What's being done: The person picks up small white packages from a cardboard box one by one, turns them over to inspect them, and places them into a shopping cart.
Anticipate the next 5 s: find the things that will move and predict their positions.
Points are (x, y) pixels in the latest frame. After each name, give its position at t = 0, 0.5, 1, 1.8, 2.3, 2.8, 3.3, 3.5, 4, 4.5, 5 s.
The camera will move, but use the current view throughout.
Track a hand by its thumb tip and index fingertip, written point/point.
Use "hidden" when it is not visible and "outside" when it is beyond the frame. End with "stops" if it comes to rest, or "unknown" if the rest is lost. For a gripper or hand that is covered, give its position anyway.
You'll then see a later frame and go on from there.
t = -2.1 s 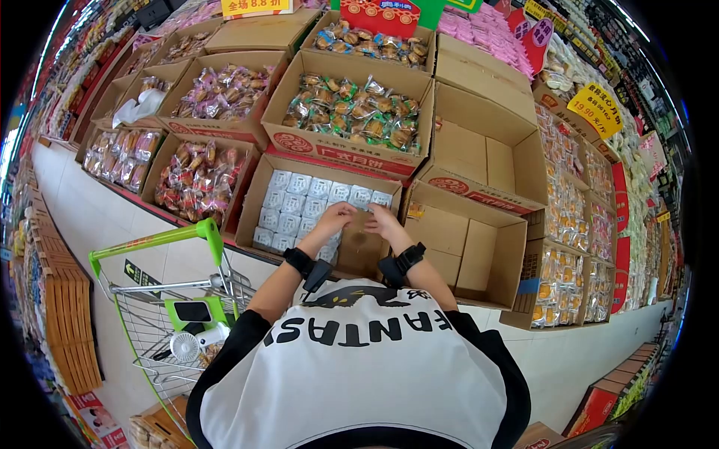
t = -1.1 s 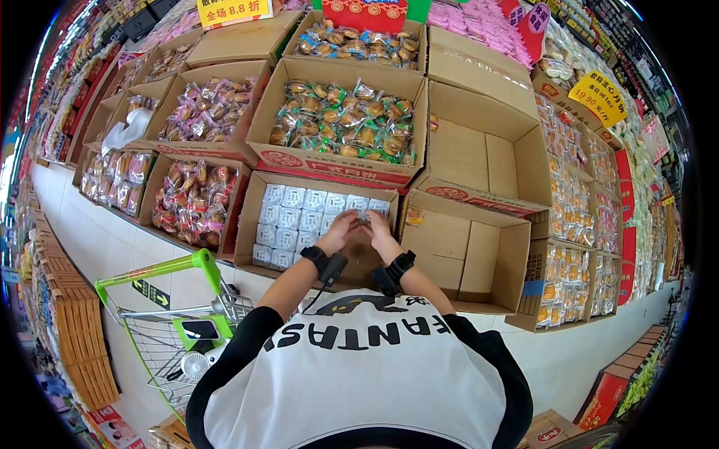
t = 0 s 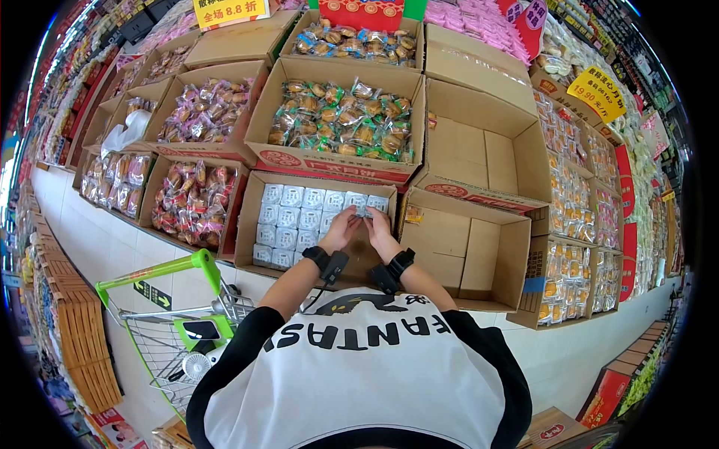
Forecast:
stack of small white packages: (366, 204) (365, 204) (354, 203) (323, 230) (289, 250) (259, 299) (271, 333) (279, 348) (267, 364) (264, 411) (273, 434)
left hand: (352, 207)/(354, 203) (352, 206)/(355, 200) (332, 204)/(337, 200) (311, 234)/(313, 227) (278, 264)/(268, 245) (259, 318)/(233, 304) (283, 351)/(251, 341) (290, 362)/(257, 355) (272, 376)/(245, 370) (268, 425)/(254, 417) outside/(271, 441)
right hand: (368, 205)/(368, 204) (365, 206)/(372, 201) (369, 208)/(364, 205) (330, 228)/(340, 238) (295, 253)/(313, 247) (272, 307)/(266, 279) (289, 339)/(261, 318) (297, 350)/(267, 334) (281, 361)/(256, 356) (267, 413)/(246, 400) (264, 438)/(258, 423)

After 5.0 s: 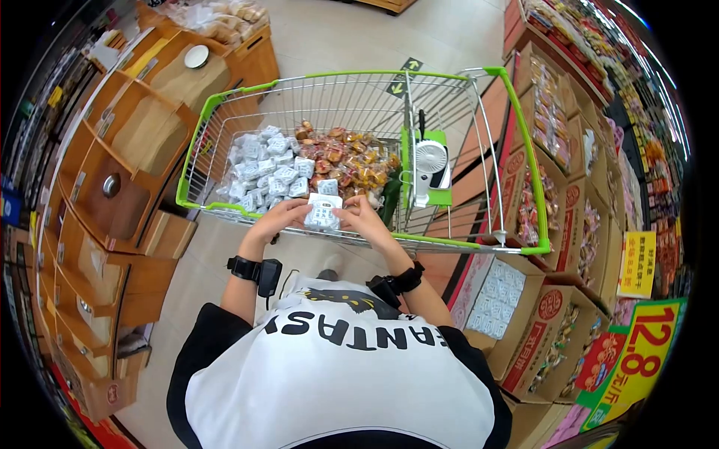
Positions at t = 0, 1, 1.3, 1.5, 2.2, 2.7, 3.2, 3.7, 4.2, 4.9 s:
stack of small white packages: (324, 212) (298, 200) hidden hidden hidden hidden hidden hidden hidden hidden
left hand: (310, 203)/(312, 203) (269, 191)/(276, 173) (320, 201)/(335, 191) (356, 221)/(361, 214) (363, 236)/(368, 228) (355, 234)/(363, 231) (357, 236)/(362, 233) (443, 266)/(448, 261) (480, 329)/(481, 328) (486, 327)/(488, 327)
right hand: (336, 208)/(347, 202) (336, 193)/(330, 190) (388, 234)/(382, 230) (443, 227)/(439, 224) (446, 243)/(447, 239) (442, 248)/(444, 245) (443, 250)/(444, 246) (501, 294)/(506, 286) (502, 343)/(504, 339) (491, 340)/(484, 337)

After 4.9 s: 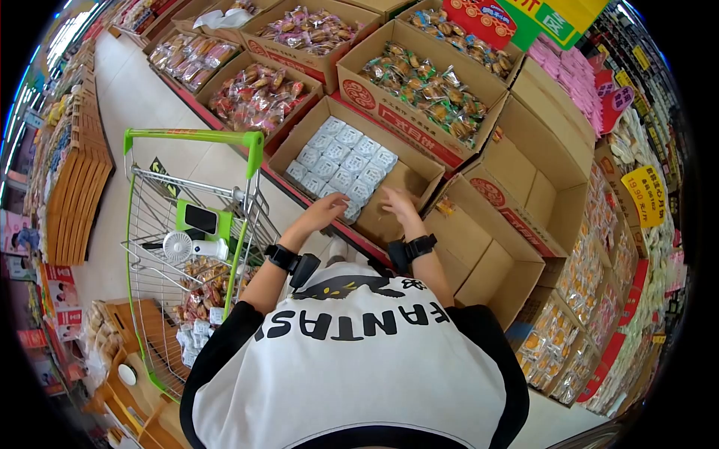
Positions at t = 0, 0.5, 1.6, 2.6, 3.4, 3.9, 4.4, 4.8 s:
small white square package: (351, 211) (351, 211) (344, 208) (344, 208) (345, 206) (337, 195) (314, 196) (285, 179)
small white square package: (359, 193) (359, 193) (359, 193) (359, 193) (361, 187) (350, 168) (350, 157) (341, 176)
left hand: (344, 206)/(349, 199) (340, 196)/(345, 192) (335, 195)/(341, 193) (328, 197)/(334, 193) (325, 197)/(331, 192) (336, 195)/(336, 184) (311, 194)/(322, 183) (287, 186)/(285, 168)
right hand: (382, 183)/(383, 185) (369, 186)/(369, 196) (365, 191)/(363, 196) (350, 196)/(357, 191) (356, 192)/(367, 183) (350, 178)/(355, 168) (356, 163)/(357, 149) (336, 179)/(344, 157)

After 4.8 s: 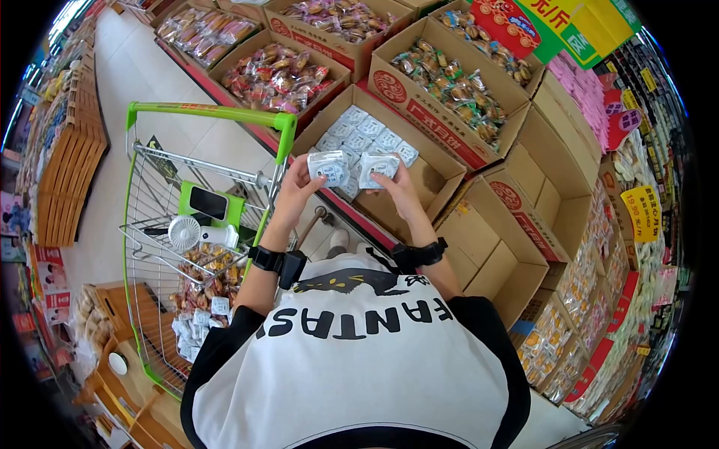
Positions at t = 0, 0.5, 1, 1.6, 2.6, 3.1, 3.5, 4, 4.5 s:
small white square package: (328, 168) (321, 178) (328, 196) (308, 245) (230, 364) (200, 412) (199, 416) (175, 424) (175, 424)
small white square package: (379, 169) (364, 173) (352, 178) (316, 218) (255, 303) (215, 355) (211, 368) hidden hidden
left hand: (324, 175)/(321, 155) (319, 187)/(313, 162) (320, 199)/(315, 176) (300, 234)/(292, 226) (258, 323)/(241, 303) (221, 372)/(214, 366) (214, 385)/(214, 376) (196, 393)/(194, 388) (201, 385)/(200, 379)
right hand: (374, 172)/(381, 150) (357, 181)/(363, 161) (357, 171)/(352, 167) (321, 233)/(307, 211) (271, 321)/(248, 296) (222, 361)/(209, 341) (215, 372)/(206, 353) (198, 374)/(187, 363) (209, 358)/(207, 356)

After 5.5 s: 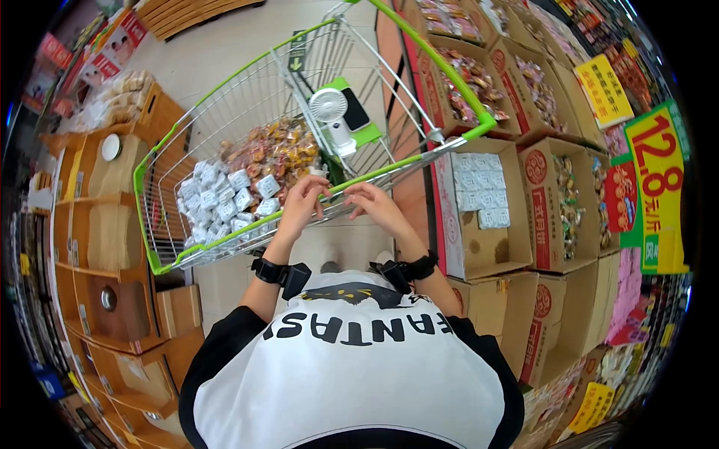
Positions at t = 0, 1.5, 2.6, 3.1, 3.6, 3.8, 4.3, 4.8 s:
left hand: (319, 184)/(327, 180) (497, 207)/(499, 211) (491, 208)/(490, 214) (488, 209)/(487, 214) (487, 207)/(486, 213) (484, 205)/(483, 212) (481, 202)/(481, 208) (477, 200)/(478, 206)
right hand: (353, 193)/(346, 189) (516, 228)/(511, 224) (512, 227)/(502, 228) (509, 226)/(501, 224) (500, 219)/(495, 222) stops

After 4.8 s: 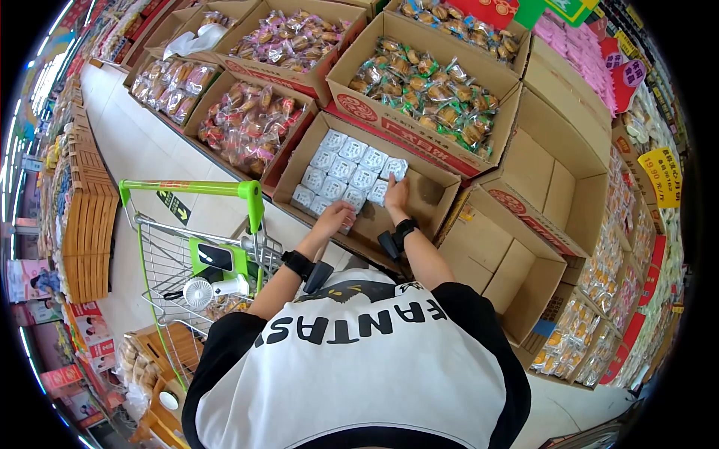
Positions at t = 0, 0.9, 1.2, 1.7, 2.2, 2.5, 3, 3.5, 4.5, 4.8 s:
small white square package: (380, 192) (351, 210) (334, 216) (310, 209) (309, 218) (309, 226) (298, 283) (289, 304) (231, 388) (236, 393)
small white square package: (394, 169) (356, 174) (361, 175) (335, 199) (330, 202) (322, 210) (299, 268) (288, 289) (227, 376) (233, 383)
left hand: (347, 207)/(354, 207) (345, 206)/(347, 198) (326, 212)/(327, 198) (305, 208)/(302, 195) (308, 218)/(304, 208) (306, 228)/(297, 217) (303, 286)/(290, 276) (298, 308)/(280, 295) (234, 390)/(239, 384) (238, 395)/(246, 391)
right hand: (391, 170)/(399, 178) (362, 179)/(359, 175) (364, 184)/(366, 169) (341, 203)/(337, 193) (327, 216)/(332, 195) (319, 230)/(322, 205) (311, 283)/(299, 262) (300, 305)/(289, 286) (234, 381)/(228, 368) (235, 387)/(232, 368)

